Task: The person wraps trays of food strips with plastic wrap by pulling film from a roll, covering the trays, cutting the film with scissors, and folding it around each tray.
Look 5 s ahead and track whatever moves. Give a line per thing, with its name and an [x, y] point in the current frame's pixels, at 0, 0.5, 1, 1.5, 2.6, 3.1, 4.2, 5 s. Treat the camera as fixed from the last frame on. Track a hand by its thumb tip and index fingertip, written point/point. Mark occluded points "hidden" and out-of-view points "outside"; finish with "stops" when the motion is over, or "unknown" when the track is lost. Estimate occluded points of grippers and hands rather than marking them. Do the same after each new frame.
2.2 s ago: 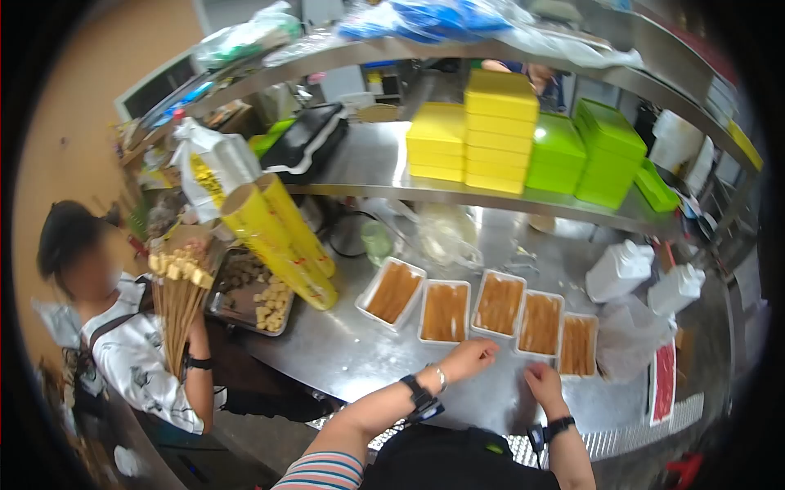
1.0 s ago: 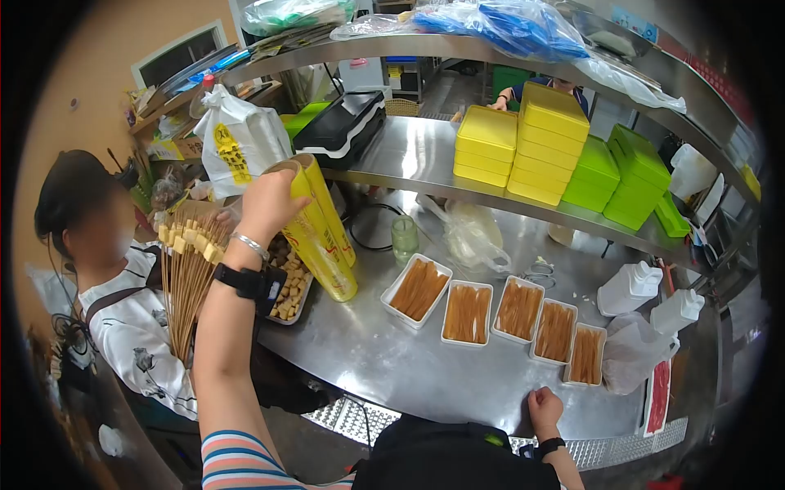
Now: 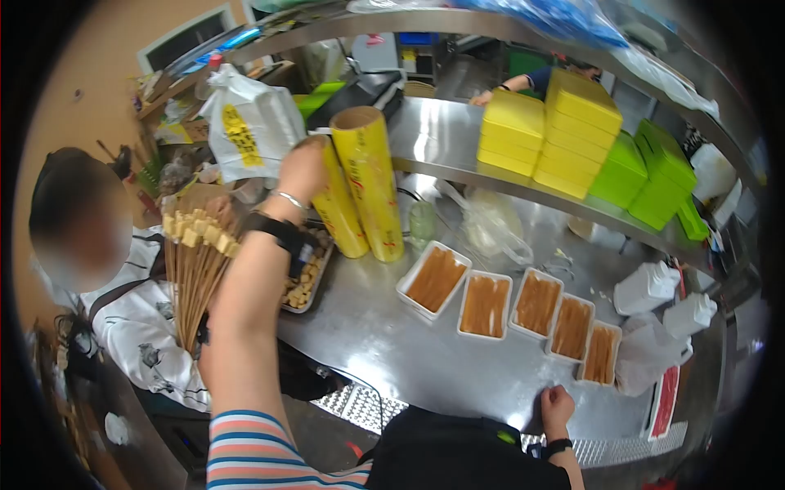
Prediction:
short yellow plastic wrap roll: [336, 202] [320, 257] [465, 405] [485, 414] [485, 429] [491, 424] [493, 429] [494, 423]
white tray of brown food strips: [600, 353] [600, 353] [600, 353] [592, 355] [505, 377] stops
left hand: [320, 159]/[322, 146] [311, 254]/[295, 247] [410, 370]/[414, 370] [439, 374]/[442, 381] [442, 392]/[447, 394] [436, 397]/[438, 396] [437, 390]/[441, 401] [439, 387]/[442, 399]
right hand: [547, 386]/[550, 393] [547, 388]/[550, 393] [591, 389]/[580, 395] [605, 381]/[608, 379] [559, 379]/[561, 366] [558, 439]/[572, 407] [552, 443]/[556, 439] [557, 435]/[564, 430]

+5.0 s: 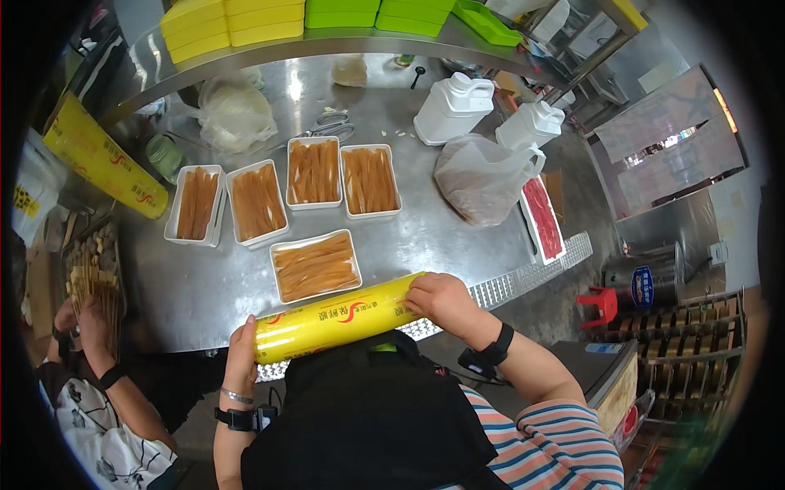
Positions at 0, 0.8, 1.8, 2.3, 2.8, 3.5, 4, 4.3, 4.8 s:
short yellow plastic wrap roll: [341, 318] [336, 321] [390, 310] [385, 311] [380, 312] [346, 315] [336, 323] [321, 304] [324, 308]
left hand: [250, 314]/[266, 322] [250, 315]/[265, 323] [361, 348]/[360, 341] unknown
right hand: [410, 305]/[414, 296] [411, 296]/[413, 294] [414, 328]/[415, 324] unknown

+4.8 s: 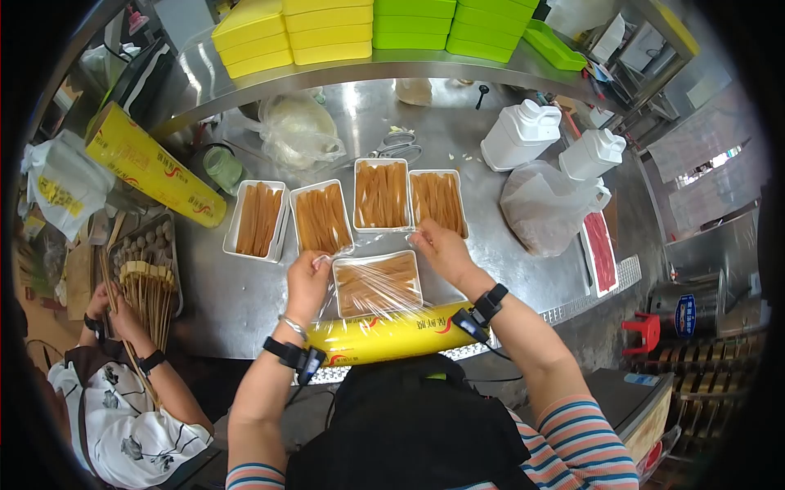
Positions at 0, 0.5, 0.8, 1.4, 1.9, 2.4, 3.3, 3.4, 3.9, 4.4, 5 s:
white tray of brown food strips: [378, 285] [378, 285] [378, 285] [384, 305] [385, 304] [385, 302] [402, 346] [401, 345] [390, 347] [399, 372] [410, 382]
left hand: [328, 256]/[323, 261] [341, 267]/[333, 276] [352, 258]/[350, 266] [339, 268]/[339, 267] [341, 281]/[349, 275] [335, 276]/[349, 285] [317, 318]/[335, 333] [324, 329]/[333, 346] [285, 288]/[292, 295] [350, 322]/[361, 311] [360, 315]/[368, 328]
right hand: [412, 232]/[420, 231] [421, 249]/[427, 247] [431, 248]/[435, 253] [422, 252]/[425, 254] [418, 266]/[416, 269] [419, 267]/[416, 280] [437, 287]/[422, 299] [441, 286]/[429, 304] [428, 291]/[416, 304] [437, 307]/[429, 330] [450, 327]/[445, 337]

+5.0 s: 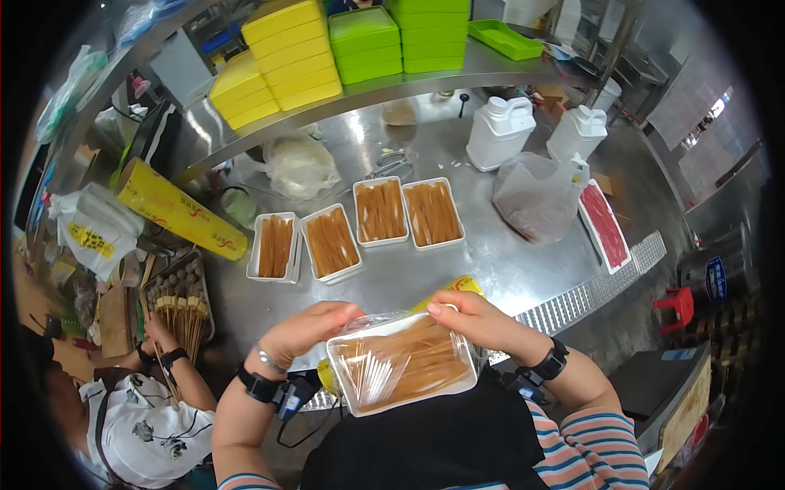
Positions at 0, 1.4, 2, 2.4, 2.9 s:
left hand: [354, 306]/[366, 320] [324, 313]/[330, 296] [380, 339]/[393, 328] [376, 340]/[387, 327] [362, 337]/[372, 324]
right hand: [428, 306]/[432, 320] [415, 317]/[402, 324] [460, 323]/[441, 300] [456, 329]/[450, 314] [485, 293]/[483, 291]

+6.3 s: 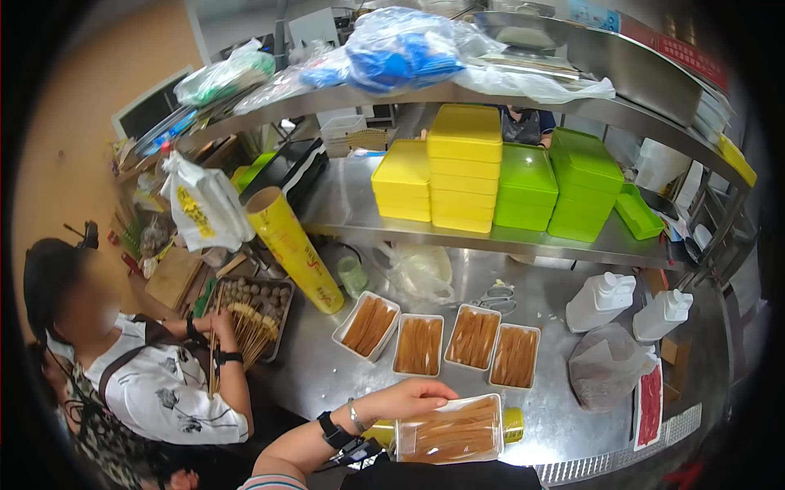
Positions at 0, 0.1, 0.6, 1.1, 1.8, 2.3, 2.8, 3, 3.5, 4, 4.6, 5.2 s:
white tray of brown food strips: hidden [447, 434] [446, 453] [440, 459] [438, 461] [437, 463] [441, 462] [440, 463] [439, 467] [439, 466] [445, 478] [438, 467]

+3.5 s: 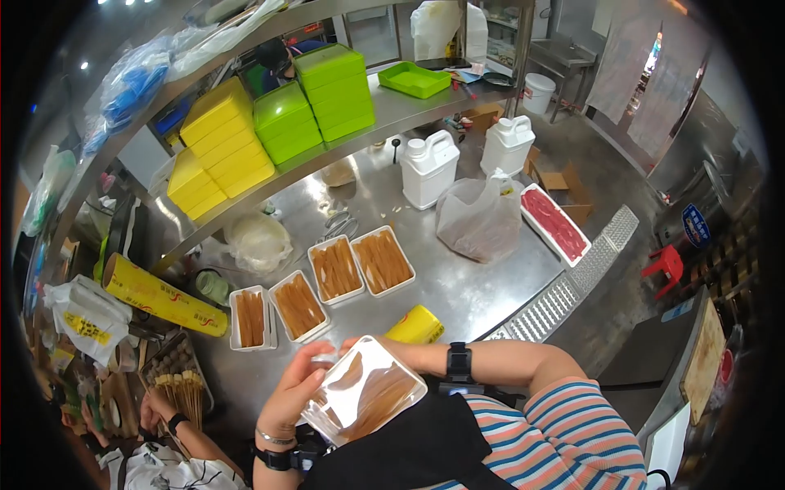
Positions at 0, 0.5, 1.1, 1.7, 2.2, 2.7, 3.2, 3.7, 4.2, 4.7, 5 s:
white tray of brown food strips: [364, 391] [366, 391] [369, 396] [361, 391] [361, 393] [359, 391] [360, 398] [359, 388] [359, 378] [351, 366] [347, 363]
left hand: [325, 369]/[332, 347] [345, 355]/[358, 327] [318, 353]/[328, 330] [304, 400]/[291, 394] [279, 394]/[288, 388] [282, 382]/[296, 388] [333, 366]/[337, 373] [279, 378]/[277, 357] [305, 363]/[315, 353] [300, 365]/[309, 357] [295, 364]/[304, 354]
right hand: [346, 348]/[340, 354] [356, 358]/[356, 369] [348, 361]/[343, 358] [352, 356]/[350, 353] [353, 360]/[350, 357] [352, 359]/[347, 356] [352, 362]/[350, 361] [352, 351]/[352, 351] [332, 327]/[340, 327] [340, 224]/[335, 223] [353, 216]/[340, 201]

